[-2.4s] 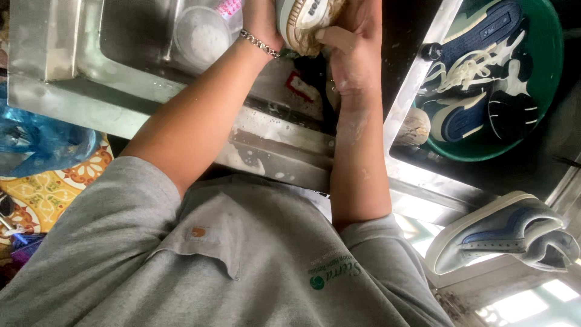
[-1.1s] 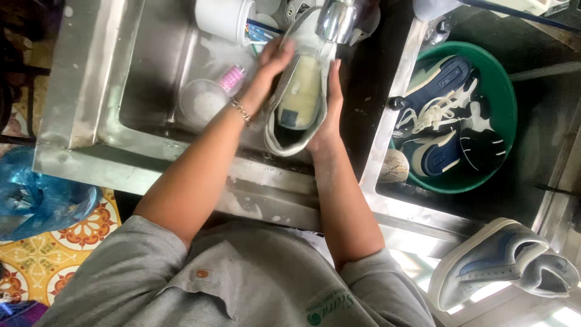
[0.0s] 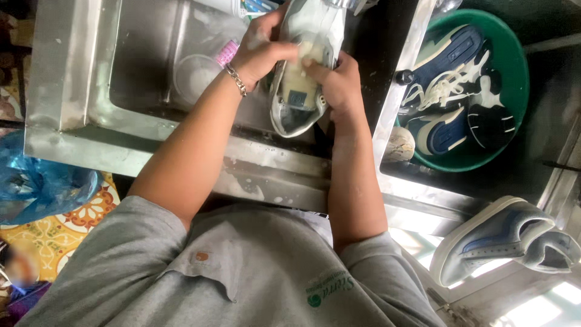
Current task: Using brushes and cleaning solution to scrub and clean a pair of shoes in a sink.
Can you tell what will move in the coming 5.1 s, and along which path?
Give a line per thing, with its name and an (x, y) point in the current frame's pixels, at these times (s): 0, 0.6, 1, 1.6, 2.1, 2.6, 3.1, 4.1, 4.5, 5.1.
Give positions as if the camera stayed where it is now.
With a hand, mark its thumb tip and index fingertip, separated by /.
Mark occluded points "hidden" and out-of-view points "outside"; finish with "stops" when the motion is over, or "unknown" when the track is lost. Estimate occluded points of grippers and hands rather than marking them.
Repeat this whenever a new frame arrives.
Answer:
white and grey sneaker: (304, 65) (328, 56) (347, 42) (378, 44) (349, 43) (296, 69) (299, 60) (306, 62) (312, 55) (324, 44)
left hand: (295, 56)/(310, 20) (300, 29)/(277, 65) (302, 70)/(320, 43) (321, 83)/(312, 93) (297, 59)/(312, 15) (313, 72)/(289, 5) (292, 58)/outside (286, 57)/outside (313, 48)/outside (317, 64)/(299, 52)
right hand: (302, 63)/(306, 58) (333, 46)/(336, 47) (351, 39)/(356, 34) (380, 55)/(420, 62) (353, 43)/(374, 32) (307, 82)/(313, 76) (315, 74)/(321, 66) (326, 68)/(336, 65) (328, 60)/(334, 57) (335, 50)/(342, 55)

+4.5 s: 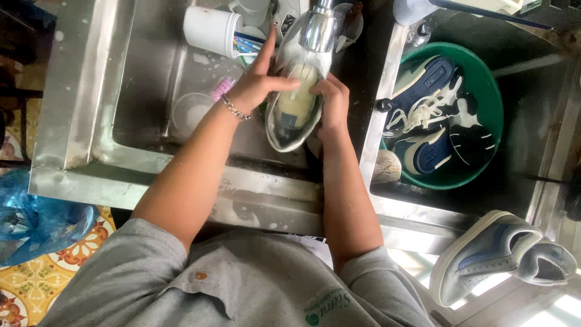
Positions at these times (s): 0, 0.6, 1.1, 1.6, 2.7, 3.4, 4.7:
white and grey sneaker: (298, 89) (308, 80) (267, 98) (226, 200) (216, 212) (245, 180) (242, 194)
red scrub brush: (287, 148) (287, 148) (287, 148) hidden (284, 133) (219, 216) (257, 189)
left hand: (298, 83)/(275, 21) (303, 97)/(287, 86) (248, 98)/(251, 105) (193, 196)/(204, 179) (223, 206)/(212, 195) (202, 180)/(233, 183) (206, 192)/(244, 178)
right hand: (313, 94)/(317, 90) (317, 84)/(324, 89) (334, 70)/(288, 90) (262, 149)/(271, 136) (263, 141)/(268, 115) (242, 194)/(241, 182) (255, 169)/(267, 181)

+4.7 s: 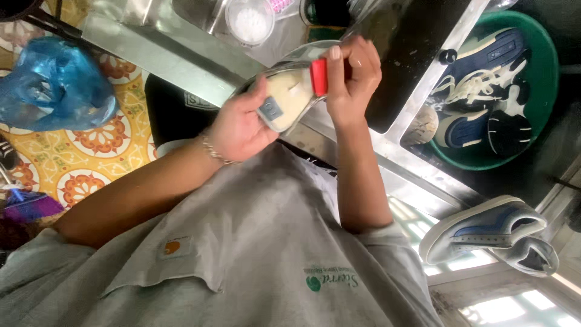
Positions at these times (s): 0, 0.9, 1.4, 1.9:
red scrub brush: (320, 77) (308, 88) (323, 86) (296, 111)
right hand: (325, 56)/(326, 79) (319, 56)/(318, 77) (318, 66)/(311, 82) (300, 90)/(287, 106)

